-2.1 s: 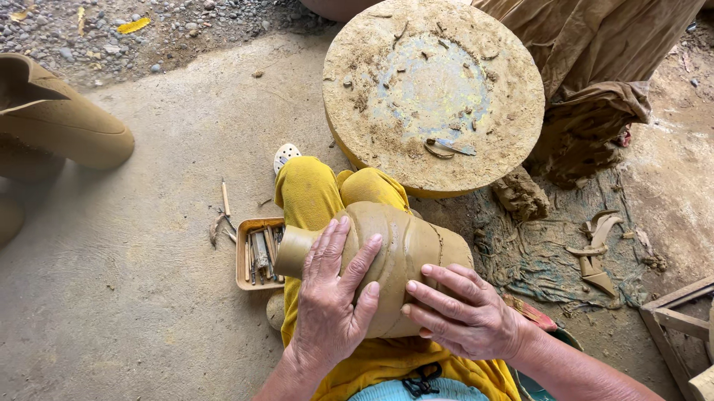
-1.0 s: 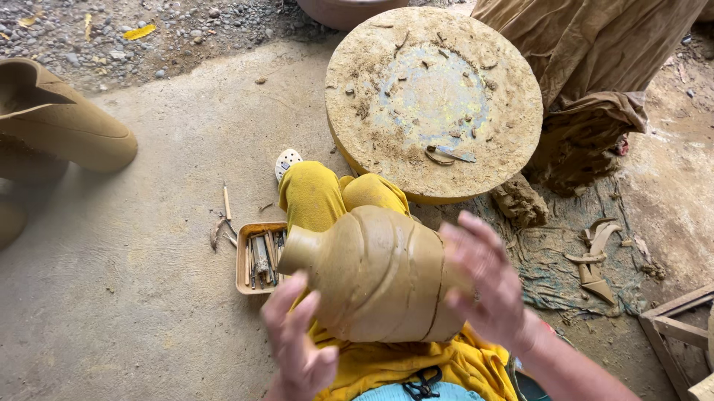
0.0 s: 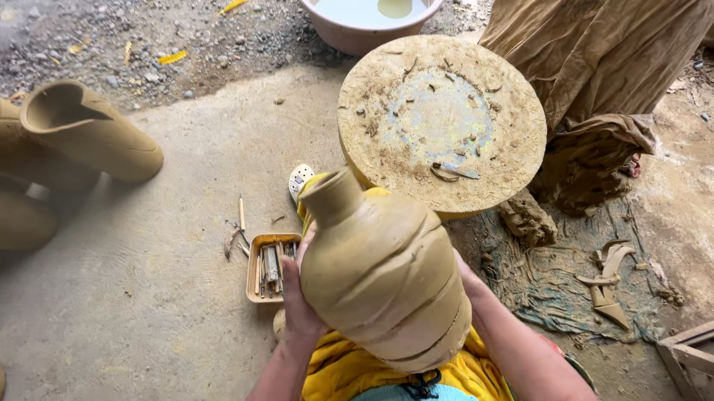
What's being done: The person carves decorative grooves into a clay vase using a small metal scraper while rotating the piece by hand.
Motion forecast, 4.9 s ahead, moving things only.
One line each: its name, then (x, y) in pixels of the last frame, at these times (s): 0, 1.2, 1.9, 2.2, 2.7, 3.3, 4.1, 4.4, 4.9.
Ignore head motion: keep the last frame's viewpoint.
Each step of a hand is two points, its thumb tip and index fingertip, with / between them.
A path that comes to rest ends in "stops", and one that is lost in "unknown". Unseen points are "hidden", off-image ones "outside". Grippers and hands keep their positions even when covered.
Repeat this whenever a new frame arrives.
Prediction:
grooved clay vase: (385, 278) (363, 291) (366, 287) (369, 283) (373, 286) (367, 283) (368, 279) (376, 291) (362, 306)
left hand: (281, 255)/(325, 217) (332, 337)/(301, 264) (345, 331)/(310, 262) (350, 322)/(308, 261) (350, 331)/(308, 265) (352, 328)/(310, 262) (356, 326)/(312, 259) (358, 337)/(300, 272) (346, 379)/(290, 312)
right hand: (409, 231)/(388, 233) (424, 297)/(423, 272) (410, 329)/(405, 307) (427, 289)/(425, 264) (425, 284)/(431, 254) (413, 320)/(410, 297) (400, 347)/(389, 319) (440, 252)/(417, 237) (405, 313)/(395, 236)

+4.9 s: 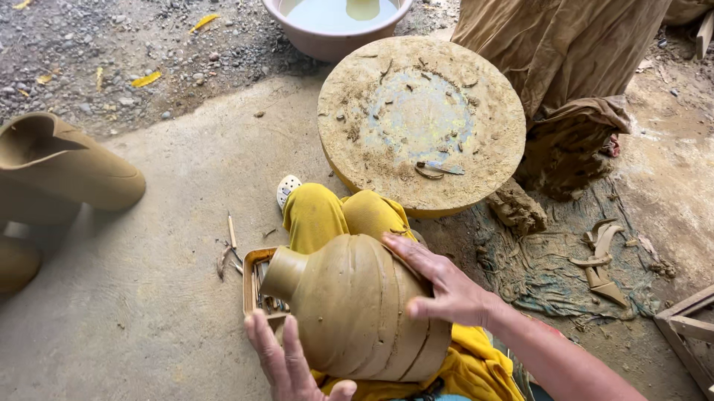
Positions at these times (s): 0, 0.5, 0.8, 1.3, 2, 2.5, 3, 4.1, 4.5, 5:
grooved clay vase: (363, 310) (364, 304) (363, 299) (364, 292) (371, 293) (366, 292) (369, 292) (360, 292) stops
curved clay scrap: (427, 173) (427, 173) (427, 173) (427, 173) (429, 159) (430, 151) (431, 157) (353, 342) (390, 315) (372, 319)
left hand: (353, 386)/(290, 322) (368, 362)/(327, 309) (360, 344)/(334, 292) (343, 344)/(326, 299) (347, 329)/(334, 301) (337, 326)/(324, 301) (346, 328)/(336, 303) (404, 320)/(404, 301) (234, 329)/(238, 323) (232, 340)/(231, 332)
right hand: (407, 312)/(390, 236) (386, 281)/(377, 247) (390, 272)/(377, 236) (449, 174)/(448, 172) (429, 159)/(428, 162) (439, 147)/(434, 143) (440, 157)/(439, 152) (432, 282)/(429, 243) (418, 308)/(412, 297) (396, 327)/(399, 317)

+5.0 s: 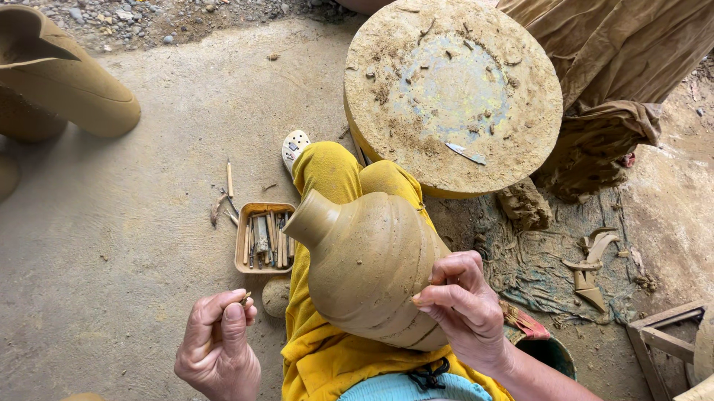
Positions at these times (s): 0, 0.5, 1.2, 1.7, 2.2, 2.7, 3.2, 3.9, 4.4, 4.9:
left hand: (238, 302)/(237, 293) (229, 304)/(229, 296) (266, 295)/(238, 256) (323, 313)/(298, 251) (327, 312)/(298, 254) (326, 306)/(299, 248) (306, 322)/(270, 258) (347, 332)/(285, 264) (345, 336)/(282, 271) (325, 333)/(273, 273)
right hand: (412, 308)/(419, 298) (420, 323)/(413, 307) (426, 279)/(432, 216) (403, 316)/(429, 225) (427, 248)/(425, 207) (412, 367)/(405, 305) (450, 241)/(430, 222) (417, 355)/(419, 307) (444, 268)/(427, 241) (428, 274)/(427, 241)

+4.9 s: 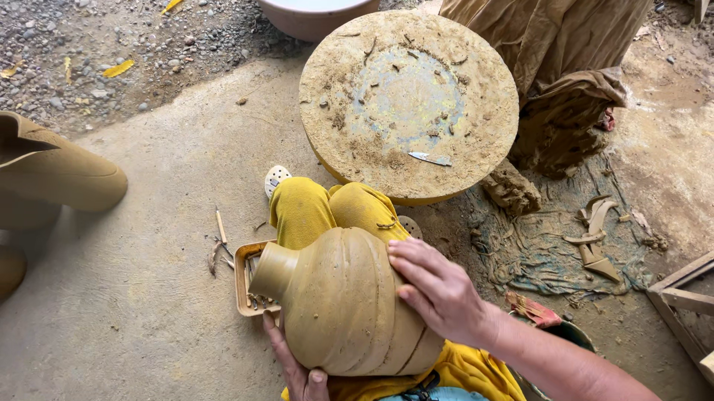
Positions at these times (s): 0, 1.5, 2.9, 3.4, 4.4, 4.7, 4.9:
grooved clay vase: (351, 303) (356, 293) (371, 291) (356, 306) (352, 283) (356, 281) (363, 302)
left hand: (314, 370)/(261, 316) (376, 348)/(286, 301) (342, 366)/(294, 314) outside/(308, 353) (416, 345)/(362, 281) (404, 349)/(360, 290) (391, 377)/(347, 328)
right hand: (400, 293)/(396, 260) (413, 299)/(413, 279) (426, 244)/(397, 239) (407, 263)/(397, 255) (392, 313)/(397, 282) (398, 337)/(405, 312) (428, 274)/(429, 257)

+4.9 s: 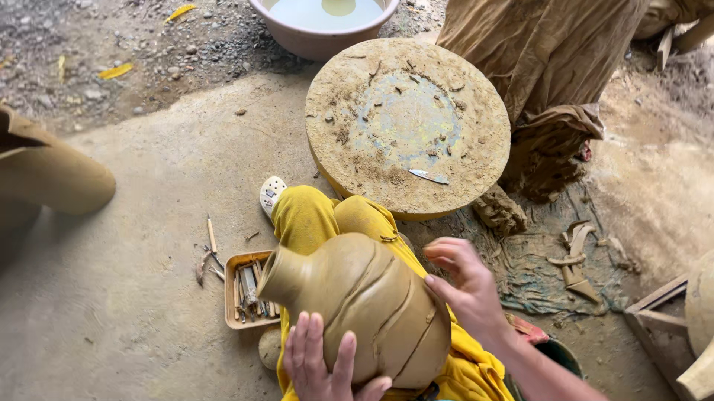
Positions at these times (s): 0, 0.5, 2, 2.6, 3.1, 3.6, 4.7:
grooved clay vase: (363, 306) (353, 295) (363, 310) (359, 305) (365, 303) (369, 308) (369, 298)
left hand: (390, 381)/(348, 332) (393, 349)/(343, 304) (387, 344)/(327, 304) (378, 348)/(323, 296) (363, 338)/(338, 289) (362, 337)/(333, 284) (358, 331)/(329, 282)
right hand: (424, 280)/(425, 264) (417, 292)/(410, 270) (418, 275)/(395, 257) (425, 290)/(401, 272) (416, 275)/(407, 260) (423, 272)/(410, 254) (402, 370)/(390, 344)

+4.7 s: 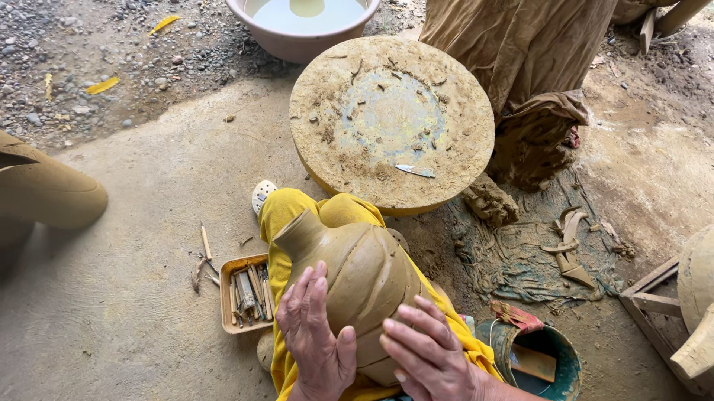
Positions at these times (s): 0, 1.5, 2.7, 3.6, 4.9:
left hand: (348, 324)/(319, 277) (345, 326)/(318, 282) (331, 357)/(314, 308) (323, 344)/(283, 288) (314, 345)/(299, 289)
right hand: (395, 362)/(382, 336) (384, 329)/(389, 235) (384, 289)/(394, 221) (425, 258)/(426, 237) (411, 178)/(411, 166)

